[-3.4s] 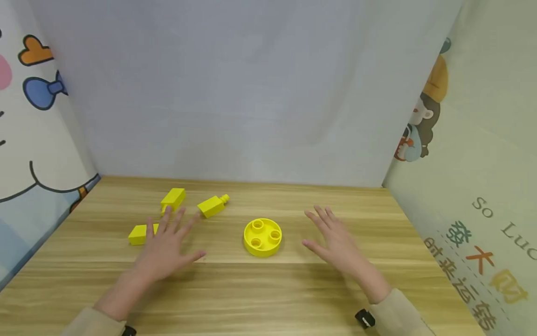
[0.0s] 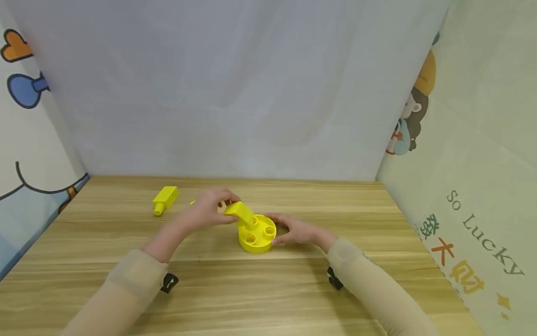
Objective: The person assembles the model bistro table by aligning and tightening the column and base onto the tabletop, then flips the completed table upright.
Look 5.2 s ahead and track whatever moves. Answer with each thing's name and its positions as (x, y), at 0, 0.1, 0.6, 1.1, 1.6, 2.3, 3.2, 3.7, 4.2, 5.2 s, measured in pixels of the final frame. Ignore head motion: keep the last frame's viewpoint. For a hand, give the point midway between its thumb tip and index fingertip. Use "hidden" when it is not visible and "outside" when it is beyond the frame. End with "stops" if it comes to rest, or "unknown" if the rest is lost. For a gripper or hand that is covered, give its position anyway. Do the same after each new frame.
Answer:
yellow square leg with threaded tip: (241, 214) (242, 219) (248, 227) (248, 232) (245, 232) (243, 231) (246, 227) (248, 228) (250, 224) (254, 231)
left hand: (238, 210) (241, 214) (249, 222) (249, 226) (248, 224) (245, 217) (246, 218) (249, 217) (252, 219) (252, 223)

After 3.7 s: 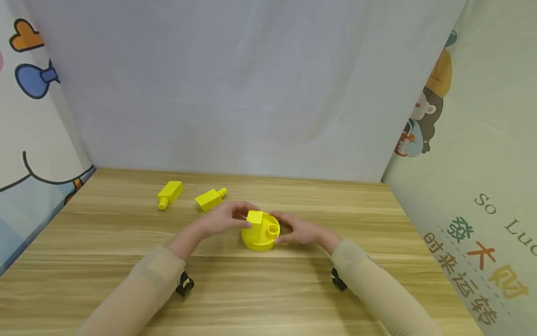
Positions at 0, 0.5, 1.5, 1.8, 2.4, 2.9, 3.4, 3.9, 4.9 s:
left hand: (254, 215) (257, 217) (257, 221) (261, 220) (254, 225) (254, 221) (252, 223) (251, 223) (208, 194)
right hand: (267, 223) (268, 223) (268, 223) (268, 222) (268, 223) (269, 222) (268, 222) (268, 222) (248, 223)

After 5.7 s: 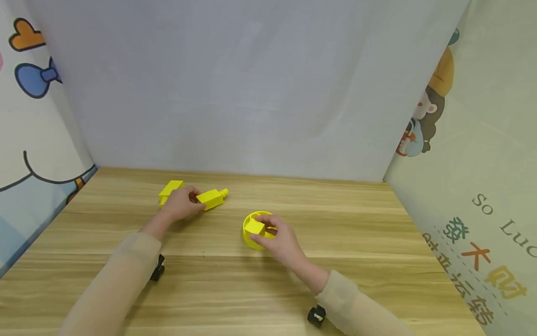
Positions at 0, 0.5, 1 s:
yellow square leg with threaded tip: (255, 229) (266, 231) (270, 227)
yellow square leg with threaded tip: (211, 199) (211, 200) (223, 205)
left hand: (204, 199) (202, 198) (215, 202)
right hand: (250, 224) (263, 225) (270, 221)

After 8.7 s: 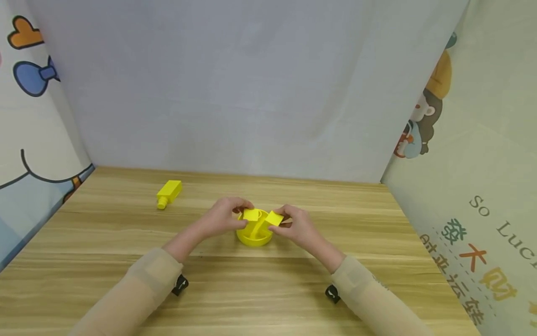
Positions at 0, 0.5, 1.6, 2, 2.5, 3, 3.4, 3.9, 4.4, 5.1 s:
yellow square leg with threaded tip: (271, 222) (272, 222) (271, 222) (270, 223) (271, 223) (270, 223) (270, 223) (274, 222) (277, 220) (284, 217)
left hand: (249, 213) (254, 217) (245, 216) (242, 217) (241, 215) (240, 214) (239, 210) (205, 186) (180, 187) (174, 191)
right hand: (267, 219) (268, 219) (268, 219) (268, 219) (269, 219) (268, 221) (268, 215) (247, 213) (235, 212) (244, 219)

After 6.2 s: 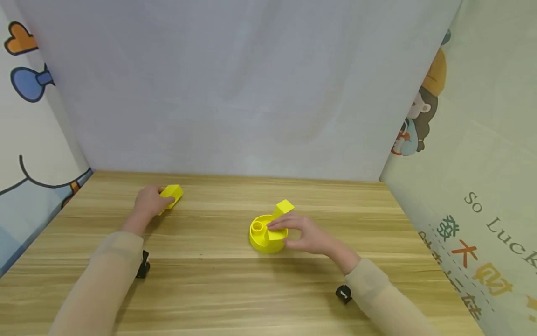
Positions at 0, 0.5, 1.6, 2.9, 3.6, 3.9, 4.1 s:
yellow square leg with threaded tip: (282, 210) (277, 204) (269, 202) stops
yellow square leg with threaded tip: (277, 234) (281, 229) (279, 222) stops
yellow square leg with threaded tip: (171, 196) (177, 187) (229, 196) (255, 218) (253, 217) stops
left hand: (172, 193) (177, 186) (232, 195) (254, 215) (255, 211) (255, 212) (251, 211)
right hand: (273, 231) (280, 224) (277, 214) stops

